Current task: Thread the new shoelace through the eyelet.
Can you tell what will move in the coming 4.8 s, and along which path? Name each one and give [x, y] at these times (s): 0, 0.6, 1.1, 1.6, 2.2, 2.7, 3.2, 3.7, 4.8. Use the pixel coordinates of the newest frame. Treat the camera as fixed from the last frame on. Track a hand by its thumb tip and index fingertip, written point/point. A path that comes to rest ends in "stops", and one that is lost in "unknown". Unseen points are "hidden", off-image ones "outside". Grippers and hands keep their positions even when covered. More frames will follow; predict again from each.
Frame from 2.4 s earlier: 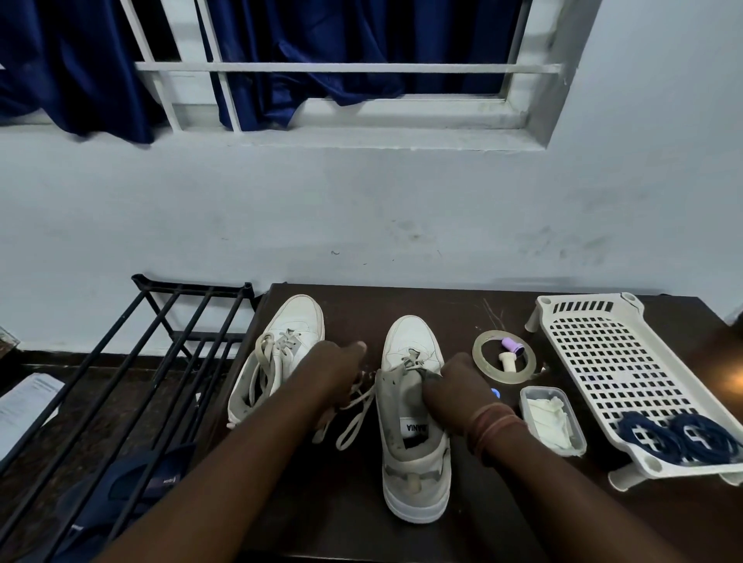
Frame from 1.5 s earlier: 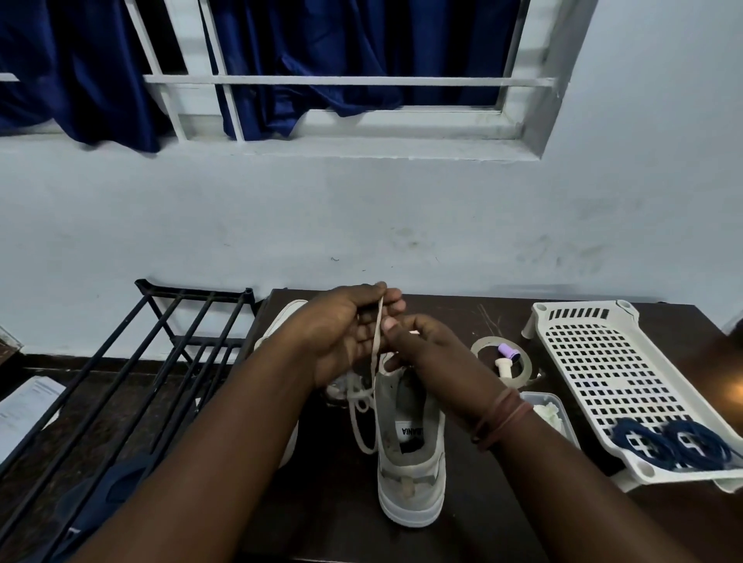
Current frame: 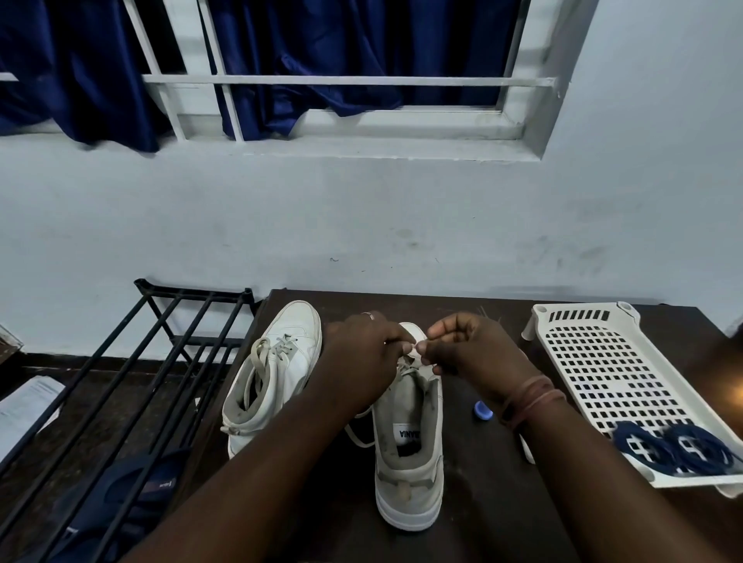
off-white shoelace: [406, 358] [405, 367] [409, 373] [412, 370] [409, 370] stops
left hand: [406, 342]/[415, 341] [410, 363]/[405, 369] [414, 368]/[409, 373] [424, 376]/[414, 365] [402, 380]/[386, 381] [401, 378]/[393, 379] [400, 378]/[393, 384] [393, 378]/[390, 384] [374, 364]/[364, 390]
right hand: [422, 351]/[431, 339] [428, 367]/[430, 377] [436, 389]/[430, 386] [437, 382]/[430, 383] [441, 380]/[440, 394] [431, 363]/[438, 388] [437, 368]/[426, 364] [439, 376]/[442, 380] [467, 367]/[477, 379]

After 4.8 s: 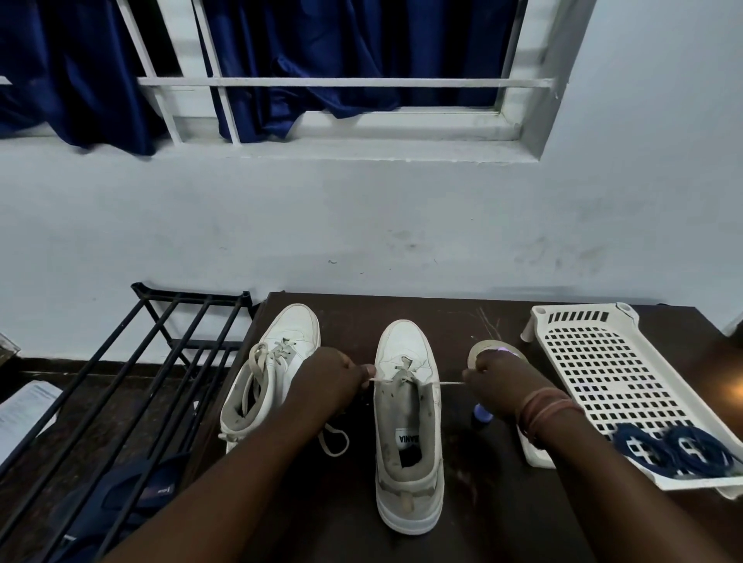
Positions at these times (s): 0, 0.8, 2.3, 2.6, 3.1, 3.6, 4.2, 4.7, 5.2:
off-white shoelace: [405, 374] [431, 374] [379, 369] [382, 370] [357, 391] [349, 381] [350, 372] [368, 394] [371, 375]
left hand: [373, 368]/[363, 394] [409, 379]/[388, 395] [382, 396]/[398, 392] [388, 397]/[399, 396] [360, 348]/[360, 365] [338, 303]/[346, 332] [348, 309]/[351, 338] [379, 363]/[369, 358] [376, 332]/[364, 362]
right hand: [466, 370]/[476, 382] [449, 333]/[440, 325] [409, 379]/[402, 381] [409, 388]/[402, 383] [411, 391]/[443, 382] [413, 390]/[442, 382] [424, 392]/[444, 386] [426, 393]/[437, 380] [413, 350]/[421, 360]

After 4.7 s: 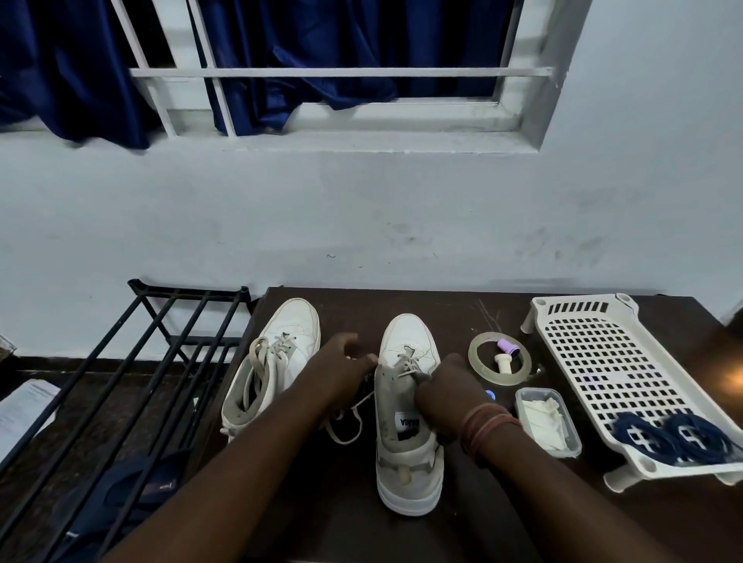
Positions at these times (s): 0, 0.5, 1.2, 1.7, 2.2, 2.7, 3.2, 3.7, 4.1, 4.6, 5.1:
off-white shoelace: [369, 387] [373, 367] [365, 341] [378, 348] [403, 345] [414, 357] [411, 360] [412, 359] [411, 357] [414, 362] [433, 365]
left hand: [380, 356]/[370, 351] [378, 324]/[365, 354] [326, 285]/[334, 288] [353, 322]/[358, 324] [386, 325]/[401, 321] [414, 344]/[412, 347] [416, 369]/[414, 368] [420, 372]/[420, 368] [419, 369]/[421, 380] [416, 368]/[416, 376] [406, 372]/[384, 358]
right hand: [428, 384]/[439, 372] [414, 342]/[423, 352] [419, 303]/[412, 324] [437, 321]/[421, 319] [425, 331]/[419, 333] [422, 339]/[432, 347] [445, 394]/[426, 396] [435, 372]/[422, 382] [432, 357]/[431, 377] [437, 385]/[426, 390] [511, 306]/[496, 310]

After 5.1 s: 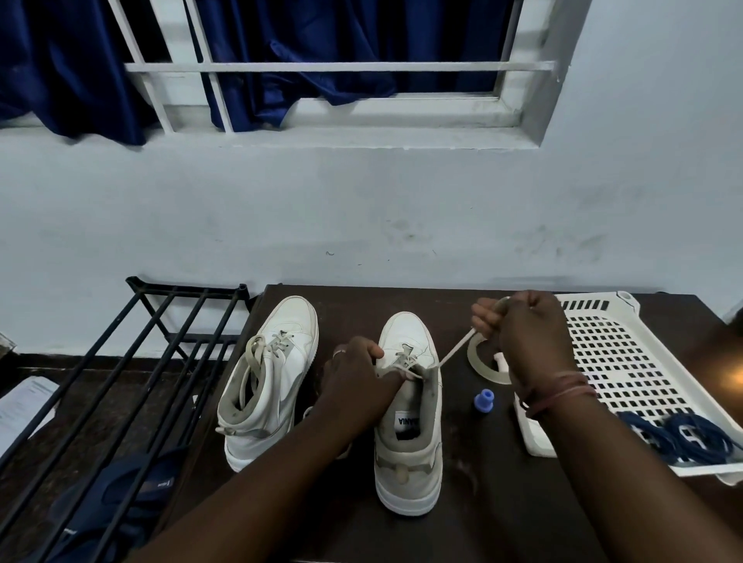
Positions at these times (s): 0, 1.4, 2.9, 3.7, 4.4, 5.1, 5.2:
off-white shoelace: [432, 363] [422, 370] [404, 359] [401, 352] [397, 347] [375, 354] [362, 356]
left hand: [405, 371]/[382, 357] [396, 367]/[382, 378] [358, 352]/[343, 374] [397, 368]/[386, 384] [380, 369]/[387, 374] [346, 338]/[364, 352] [329, 331]/[338, 327]
right hand: [510, 305]/[495, 308] [453, 340]/[451, 346] [464, 357]/[478, 375] [409, 344]/[399, 341] [397, 369]/[400, 381] [406, 375]/[434, 351] [402, 378]/[439, 364]

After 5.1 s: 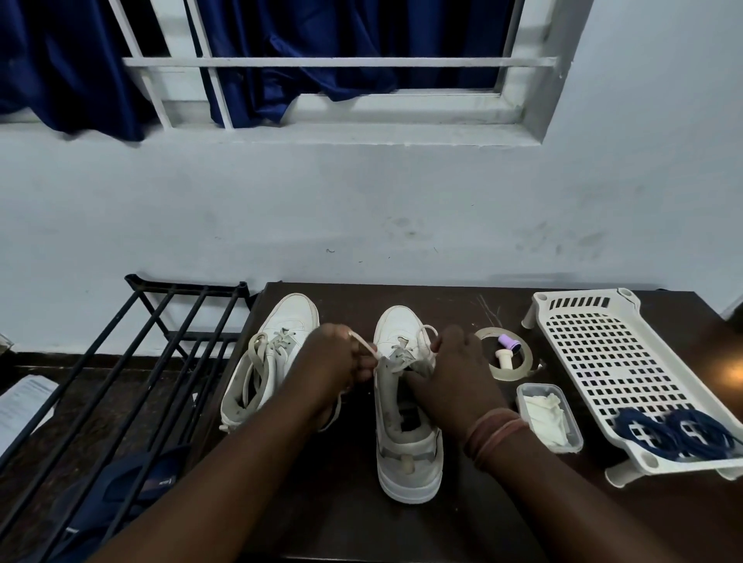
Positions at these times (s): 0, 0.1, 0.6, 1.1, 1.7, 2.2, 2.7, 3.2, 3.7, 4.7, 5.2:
off-white shoelace: [377, 352] [365, 353] [363, 348] [365, 363] [370, 371] [372, 380] [370, 357] [393, 359] [413, 360] [408, 360] [404, 352]
left hand: [349, 335]/[367, 349] [331, 328]/[340, 325] [339, 284]/[345, 325] [374, 333]/[369, 368] [361, 340]/[372, 334] [378, 314]/[372, 354] [349, 322]/[360, 307] [361, 334]/[356, 321] [404, 345]/[423, 347] [399, 362]/[403, 363] [412, 367]/[399, 368]
right hand: [409, 372]/[436, 348] [405, 375]/[441, 361] [410, 374]/[439, 359] [413, 371]/[438, 355] [412, 370]/[435, 357] [406, 345]/[413, 341] [393, 351]/[392, 374] [433, 344]/[439, 367] [425, 365]/[432, 359] [415, 366]/[435, 390] [432, 381]/[423, 391]

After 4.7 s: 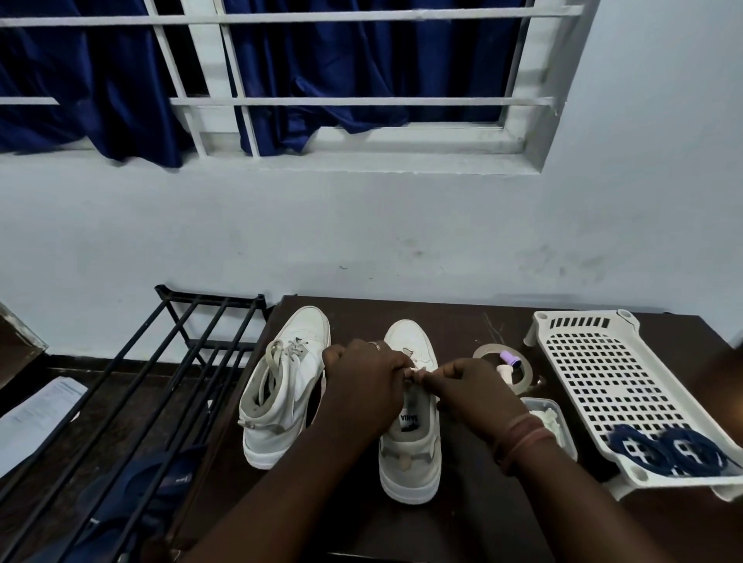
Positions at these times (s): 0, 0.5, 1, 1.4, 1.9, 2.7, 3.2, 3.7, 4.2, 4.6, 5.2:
left hand: [401, 370]/[405, 372] [413, 375]/[402, 377] [414, 381]/[397, 394] [412, 380]/[408, 379] [407, 370]/[388, 375] [389, 370]/[391, 379] [388, 370]/[387, 384] [386, 371]/[384, 389] [380, 348]/[381, 388] [361, 363]/[358, 375] [362, 351]/[364, 362]
right hand: [416, 374]/[435, 398] [432, 390]/[423, 399] [439, 377]/[425, 393] [431, 382]/[427, 389] [437, 376]/[430, 375] [448, 342]/[453, 374] [428, 383]/[422, 378] [439, 395]/[429, 401] [440, 366]/[462, 388] [457, 368]/[483, 385] [450, 356]/[471, 372]

